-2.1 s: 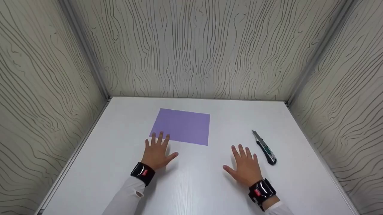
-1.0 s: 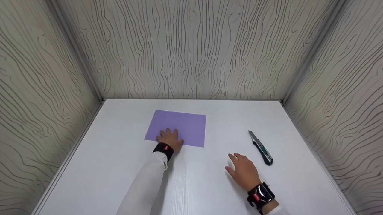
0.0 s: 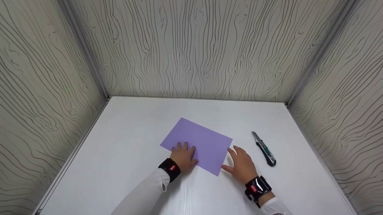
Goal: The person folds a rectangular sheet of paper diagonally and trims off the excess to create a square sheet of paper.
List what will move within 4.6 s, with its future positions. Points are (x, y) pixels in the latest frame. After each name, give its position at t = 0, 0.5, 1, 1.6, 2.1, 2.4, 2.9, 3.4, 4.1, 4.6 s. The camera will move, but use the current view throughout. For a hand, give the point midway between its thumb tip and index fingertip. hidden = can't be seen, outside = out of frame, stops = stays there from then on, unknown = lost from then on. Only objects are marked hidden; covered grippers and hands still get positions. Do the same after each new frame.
purple sheet of paper: (198, 144) (201, 153) (201, 156) (201, 156) (200, 154) (200, 154) (197, 150) (195, 151) stops
left hand: (200, 158) (203, 168) (202, 171) (203, 175) (199, 169) (197, 168) (195, 168) (194, 168) (194, 168) (194, 162)
right hand: (229, 163) (220, 170) (218, 178) (218, 177) (218, 174) (220, 174) (231, 162) (231, 164) stops

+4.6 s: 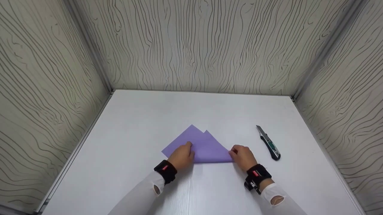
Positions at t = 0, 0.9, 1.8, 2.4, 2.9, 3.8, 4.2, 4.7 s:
left hand: (198, 155) (209, 156) (209, 156) (210, 158) stops
right hand: (234, 159) (235, 158) (236, 159) (237, 159) (216, 157) (217, 161) (215, 168) (217, 169)

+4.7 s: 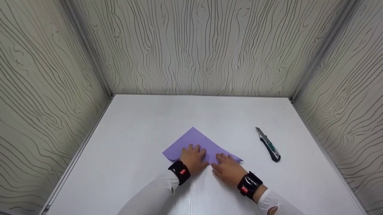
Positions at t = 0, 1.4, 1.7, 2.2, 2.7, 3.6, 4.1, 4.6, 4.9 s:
left hand: (211, 162) (201, 163) (199, 167) (205, 176) (210, 176) (215, 175) stops
right hand: (217, 172) (218, 173) (217, 173) (218, 173) (217, 173) (219, 174) (225, 175) (226, 175) (232, 175)

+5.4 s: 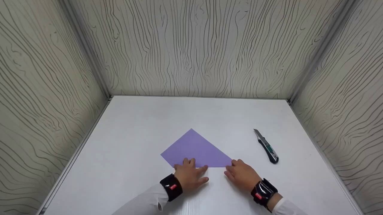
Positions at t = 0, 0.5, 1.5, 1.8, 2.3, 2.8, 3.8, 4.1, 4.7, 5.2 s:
purple sheet of paper: (196, 151) (196, 152) (199, 152) (204, 155) (212, 161) (212, 161) (211, 162) (213, 160) (213, 155) (216, 149)
left hand: (214, 177) (213, 176) (207, 163) (213, 164) (217, 167) (215, 168) (210, 161) (199, 151) (199, 147) (201, 146)
right hand: (231, 176) (234, 178) (230, 185) (228, 194) (224, 162) (222, 159) (221, 155) (224, 152) (227, 148) (236, 142)

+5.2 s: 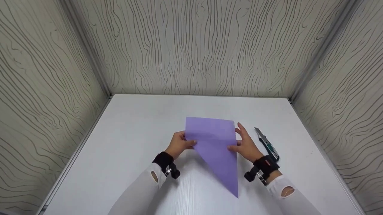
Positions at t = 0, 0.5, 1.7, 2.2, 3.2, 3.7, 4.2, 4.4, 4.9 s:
purple sheet of paper: (216, 148) (218, 148) (224, 157) (224, 163) (220, 156) stops
left hand: (202, 144) (202, 143) (198, 146) (193, 146) (199, 146) (209, 146) stops
right hand: (237, 140) (232, 143) (233, 147) (236, 152) (232, 150) (231, 150) (231, 149) (229, 147) (220, 146)

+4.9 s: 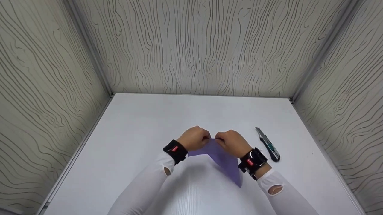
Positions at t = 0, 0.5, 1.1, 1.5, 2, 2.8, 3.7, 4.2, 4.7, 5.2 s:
purple sheet of paper: (221, 156) (221, 157) (219, 156) (217, 154) (218, 156) (214, 153) (213, 153) (212, 155) (210, 160) (210, 156)
left hand: (213, 145) (215, 145) (214, 145) (211, 144) (207, 145) (200, 143) (193, 142) (190, 140) (196, 137) (202, 128)
right hand: (220, 145) (219, 145) (223, 147) (224, 147) (226, 148) (229, 148) (233, 148) (235, 151) (229, 153) (226, 153)

